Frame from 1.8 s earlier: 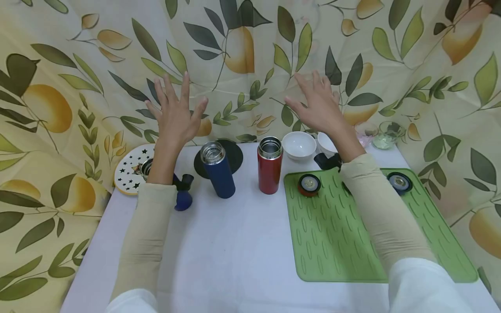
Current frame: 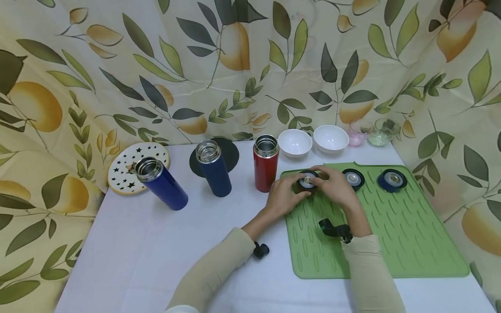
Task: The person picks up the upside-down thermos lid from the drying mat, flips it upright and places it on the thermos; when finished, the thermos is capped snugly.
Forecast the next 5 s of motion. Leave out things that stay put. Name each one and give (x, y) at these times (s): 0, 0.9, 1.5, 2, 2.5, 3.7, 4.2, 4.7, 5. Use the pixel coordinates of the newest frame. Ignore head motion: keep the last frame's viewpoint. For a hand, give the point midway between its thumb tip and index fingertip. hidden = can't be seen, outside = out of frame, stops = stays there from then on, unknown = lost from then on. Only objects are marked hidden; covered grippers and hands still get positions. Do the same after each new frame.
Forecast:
red thermos lid: (307, 181) (301, 174) (307, 164) (303, 167) (302, 168) (272, 137) (267, 139) stops
left hand: (316, 183) (310, 179) (299, 164) (305, 164) (306, 166) (264, 160) (270, 160) stops
right hand: (317, 173) (312, 167) (319, 158) (314, 164) (316, 158) (279, 139) (274, 141) (271, 145) (274, 139)

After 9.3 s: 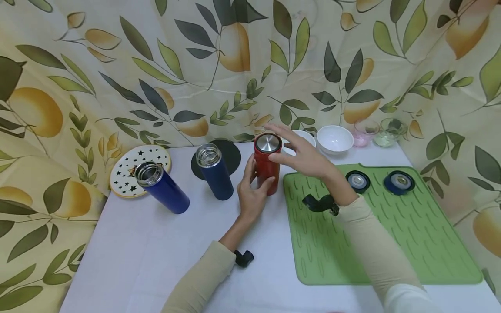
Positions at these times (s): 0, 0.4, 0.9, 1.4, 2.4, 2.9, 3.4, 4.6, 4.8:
dark blue thermos lid: (357, 182) (357, 182) (357, 182) (357, 182) (357, 182) (355, 182) (355, 183) (313, 180) (310, 178)
left hand: (273, 166) (272, 166) (273, 166) (274, 166) (304, 164) (361, 178) (361, 186) (322, 182) (319, 181)
right hand: (276, 142) (273, 150) (274, 149) (275, 150) (357, 137) (365, 168) (364, 174) (326, 172) (322, 171)

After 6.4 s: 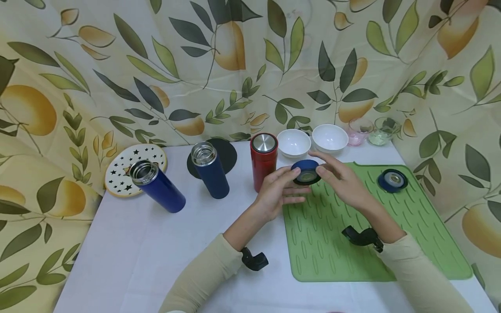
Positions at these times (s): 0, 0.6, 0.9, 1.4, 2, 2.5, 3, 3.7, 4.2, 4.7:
dark blue thermos lid: (306, 172) (321, 153) (305, 120) (202, 146) (198, 146) (197, 143) (201, 149) stops
left hand: (309, 169) (284, 172) (214, 167) (204, 168) (213, 169) stops
right hand: (321, 162) (328, 152) (309, 122) (206, 148) (203, 148) (202, 145) (206, 152) (207, 152) (205, 150) (202, 151)

